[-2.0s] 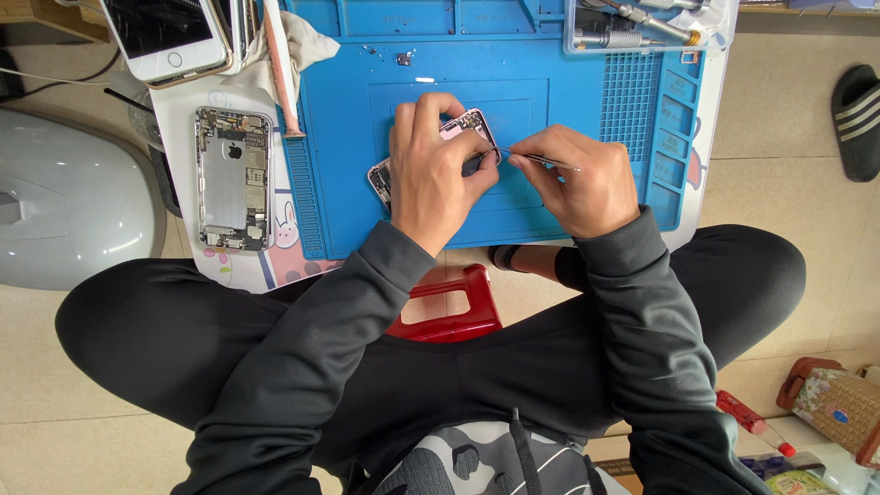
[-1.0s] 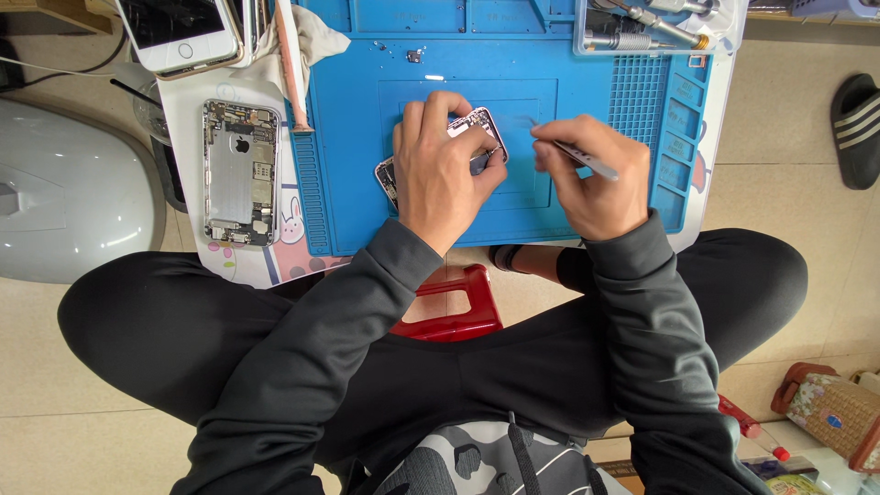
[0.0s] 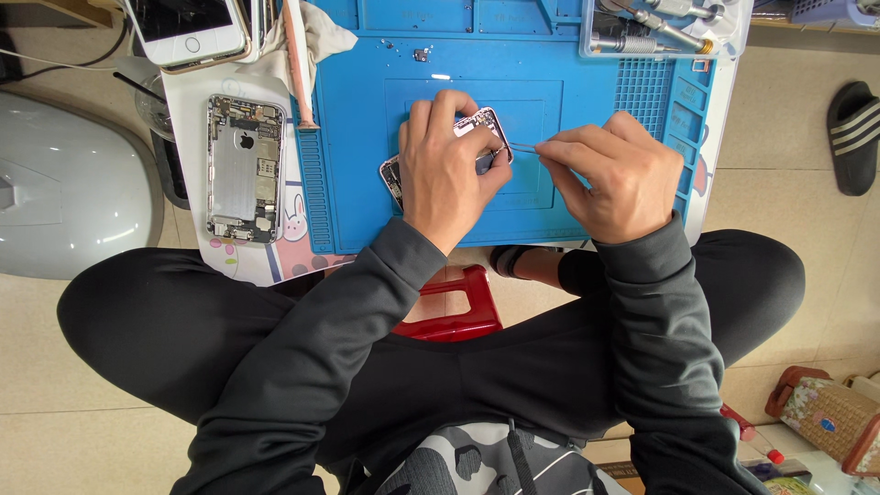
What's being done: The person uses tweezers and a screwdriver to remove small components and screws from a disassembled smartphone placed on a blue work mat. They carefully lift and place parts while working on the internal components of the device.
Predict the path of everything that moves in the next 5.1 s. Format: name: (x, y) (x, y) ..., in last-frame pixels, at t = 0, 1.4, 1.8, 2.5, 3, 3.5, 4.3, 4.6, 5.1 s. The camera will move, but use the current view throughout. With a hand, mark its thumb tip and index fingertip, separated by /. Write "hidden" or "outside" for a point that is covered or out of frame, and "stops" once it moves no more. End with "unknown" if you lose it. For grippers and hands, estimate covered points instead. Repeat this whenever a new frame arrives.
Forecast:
curved metal tweezers: (547, 151) (549, 166) (545, 167) (542, 168) (547, 166) (582, 127) (587, 125) (577, 143) (561, 150)
right hand: (553, 143)/(543, 151) (550, 168)/(547, 166) (545, 165)/(542, 169) (541, 167)/(537, 170) (543, 165)/(540, 162) (600, 180)/(571, 115) (561, 116)/(560, 104) (545, 136)/(539, 139) (532, 146)/(528, 143)

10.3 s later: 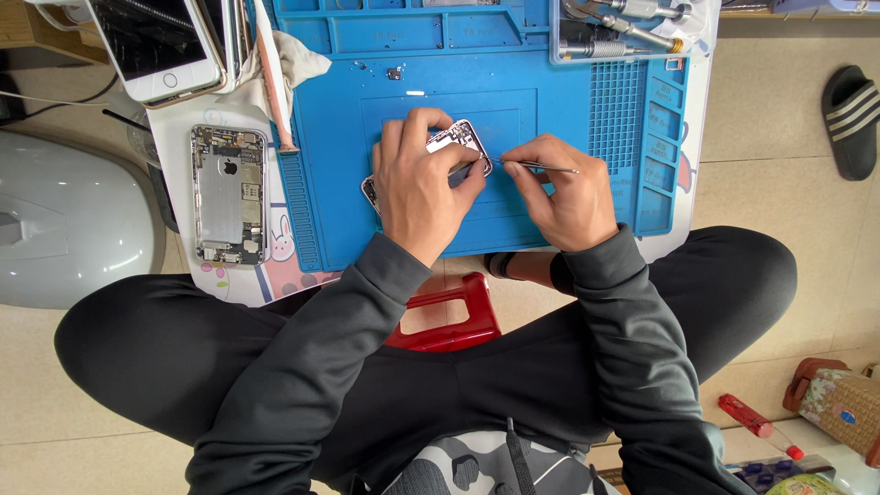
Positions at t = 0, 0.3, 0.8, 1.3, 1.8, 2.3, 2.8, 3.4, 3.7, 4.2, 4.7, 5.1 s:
curved metal tweezers: (536, 165) (535, 164) (539, 162) (557, 143) (541, 105) stops
gray precision screwdriver: (638, 8) (638, 8) (638, 8) (638, 8) (638, 8) (642, 7) (605, 119) (540, 131) (524, 140) stops
right hand: (511, 161)/(506, 160) (511, 159)/(503, 159) (512, 157)/(506, 156) (562, 146)/(545, 135) (657, 46)/(651, 29) (650, 14)/outside (601, 103)/(609, 106) (522, 133)/(522, 123) (504, 145)/(505, 135) (498, 149)/(501, 137) stops

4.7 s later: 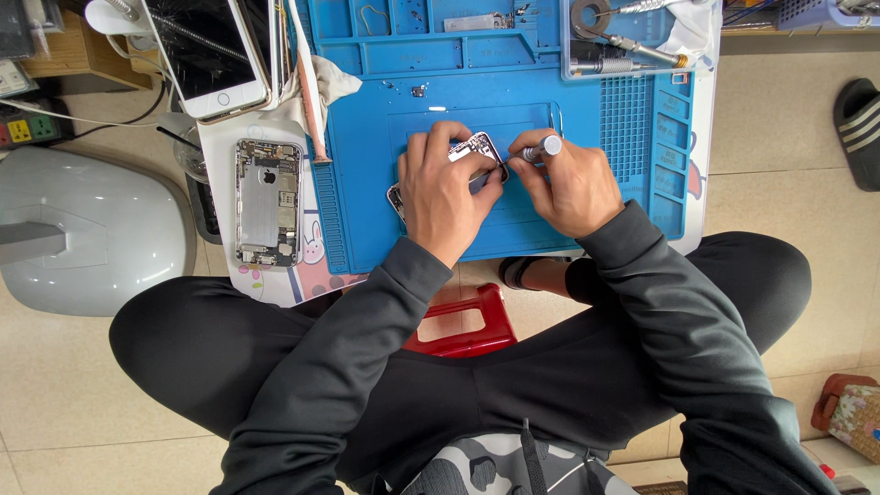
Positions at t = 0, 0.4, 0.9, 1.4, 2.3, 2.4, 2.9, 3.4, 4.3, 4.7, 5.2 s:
gray precision screwdriver: (536, 151) (537, 151) (532, 158) (527, 154) (525, 154) (524, 155) (522, 156) (526, 157) (535, 154) (549, 138) (557, 152)
right hand: (516, 159)/(517, 147) (516, 159)/(518, 145) (511, 157)/(512, 151) (509, 157)/(513, 123) (507, 149)/(504, 144) (510, 146)/(500, 145) (512, 147)/(504, 144) (512, 152)/(507, 147) (520, 162)/(532, 133) (530, 149)/(546, 105) (527, 156)/(554, 146)

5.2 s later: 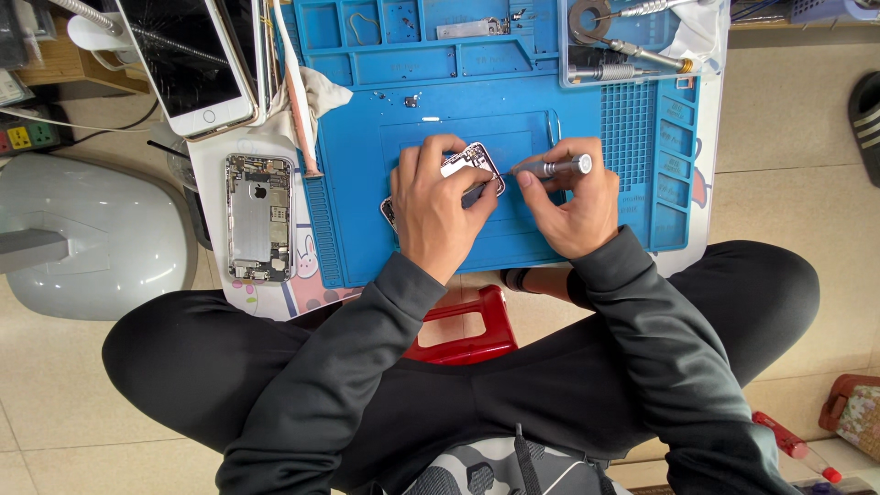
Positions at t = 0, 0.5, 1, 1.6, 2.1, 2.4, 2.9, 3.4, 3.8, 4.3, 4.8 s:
gray precision screwdriver: (553, 168) (550, 170) (550, 169) (550, 169) (544, 171) (541, 169) (527, 161) (516, 172) hidden hidden hidden
right hand: (523, 170)/(551, 160) (519, 173)/(547, 162) (519, 173)/(548, 162) (517, 173)/(545, 161) (513, 177)/(541, 164) (511, 170)/(530, 159) (503, 167)/(518, 124) (514, 157)/(511, 161) (513, 150)/(500, 147) (492, 152)/(494, 154) (485, 158)/(482, 146)

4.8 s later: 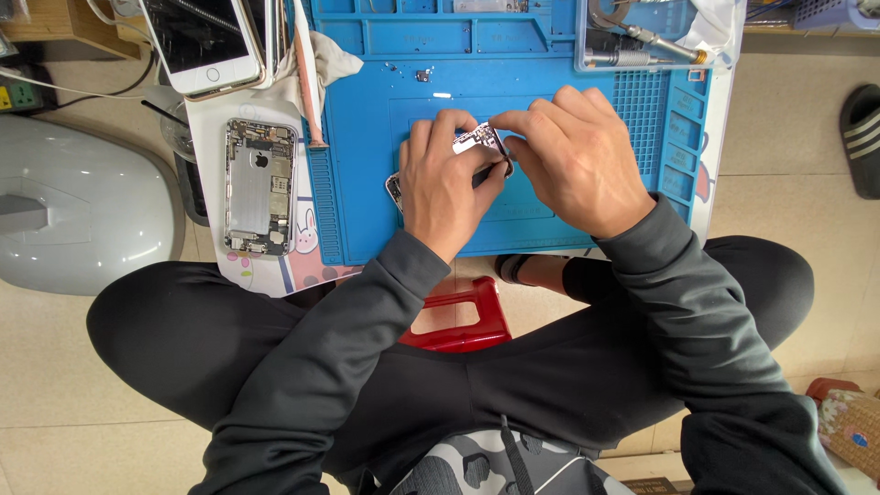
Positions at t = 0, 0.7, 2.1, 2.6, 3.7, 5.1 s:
opened pink phone housing: (448, 172) (450, 175) (450, 168) (453, 170) (488, 188) (485, 191)
gray precision screwdriver: hidden (592, 140) (519, 164) (643, 102) (668, 26) (663, 30)
left hand: (499, 157)/(497, 164) (498, 165)/(489, 166) (485, 190)/(485, 156) (477, 194)/(469, 132) (479, 173)/(469, 120) (475, 170)/(461, 130)
right hand: (501, 136)/(498, 122) (575, 123)/(569, 117) (513, 162)/(507, 155) (650, 81)/(602, 90) (679, 40)/(678, 10) (564, 127)/(585, 121)

